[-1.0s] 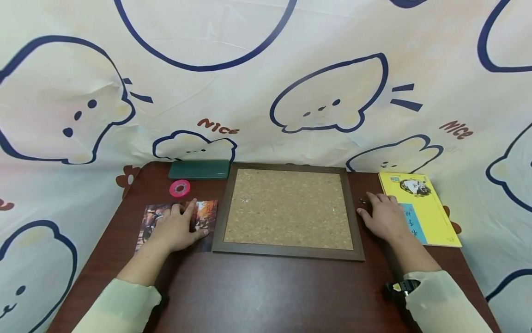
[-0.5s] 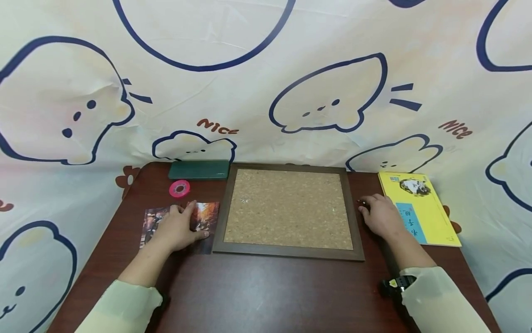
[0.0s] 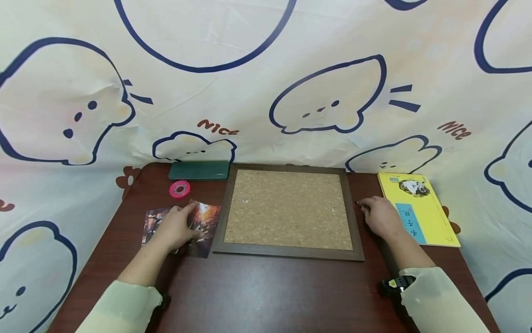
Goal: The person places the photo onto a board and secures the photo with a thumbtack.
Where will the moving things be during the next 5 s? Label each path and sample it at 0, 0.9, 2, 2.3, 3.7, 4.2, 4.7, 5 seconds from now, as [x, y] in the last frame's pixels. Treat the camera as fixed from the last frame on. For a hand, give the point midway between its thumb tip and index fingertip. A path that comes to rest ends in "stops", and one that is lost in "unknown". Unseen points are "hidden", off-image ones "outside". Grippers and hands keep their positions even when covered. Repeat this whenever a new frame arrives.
autumn forest stream photo: [201, 228] [196, 224] [220, 209] [229, 206] [255, 200] stops
small metal thumbtack: [362, 205] [359, 204] [344, 200] [339, 199] [304, 192] [291, 190] [280, 186] [273, 184]
left hand: [195, 219] [187, 209] [211, 194] [219, 192] [246, 186] [246, 189] stops
right hand: [356, 206] [355, 205] [340, 199] [335, 198] [300, 192] [286, 190] [275, 187] [270, 185]

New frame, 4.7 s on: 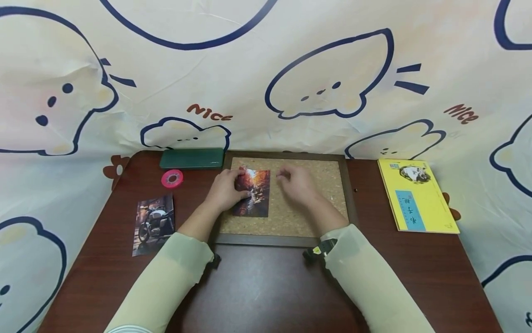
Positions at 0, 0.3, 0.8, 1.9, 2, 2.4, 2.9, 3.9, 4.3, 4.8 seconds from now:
small metal thumbtack: [278, 176] [270, 174] [262, 172] [253, 172] stops
right hand: [272, 176] [267, 175] [257, 174] [249, 173] [249, 173] [248, 173] [250, 171] [248, 178] stops

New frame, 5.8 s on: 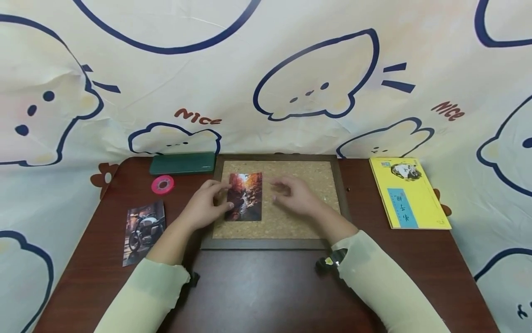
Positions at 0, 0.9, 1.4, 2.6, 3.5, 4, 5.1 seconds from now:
motorcycle photo: [145, 233] [145, 233] [145, 233] [148, 234] [145, 235] [147, 234] [165, 220]
left hand: [227, 196] [205, 200] [190, 202] [147, 219] [136, 225] [135, 225] [150, 206]
right hand: [266, 190] [306, 194] [323, 193] [345, 189] stops

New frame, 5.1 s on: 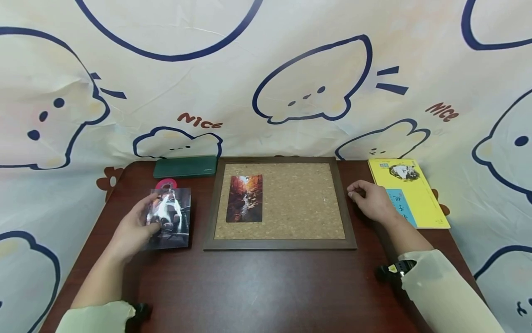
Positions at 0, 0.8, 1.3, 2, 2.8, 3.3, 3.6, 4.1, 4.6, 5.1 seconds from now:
motorcycle photo: [168, 218] [195, 209] [214, 205] [235, 202] [260, 200] [275, 202] [282, 201] [290, 198] [295, 198] [295, 199]
small metal thumbtack: [348, 191] [343, 192] [338, 192] [327, 189] [314, 186] [308, 185] [302, 182] [299, 179] stops
left hand: [154, 208] [181, 198] [201, 195] [222, 194] [248, 192] [263, 193] [270, 193] [277, 191] [281, 191] [283, 193]
right hand: [345, 192] [340, 192] [335, 192] [323, 190] [311, 186] [303, 185] [298, 182] [294, 178] stops

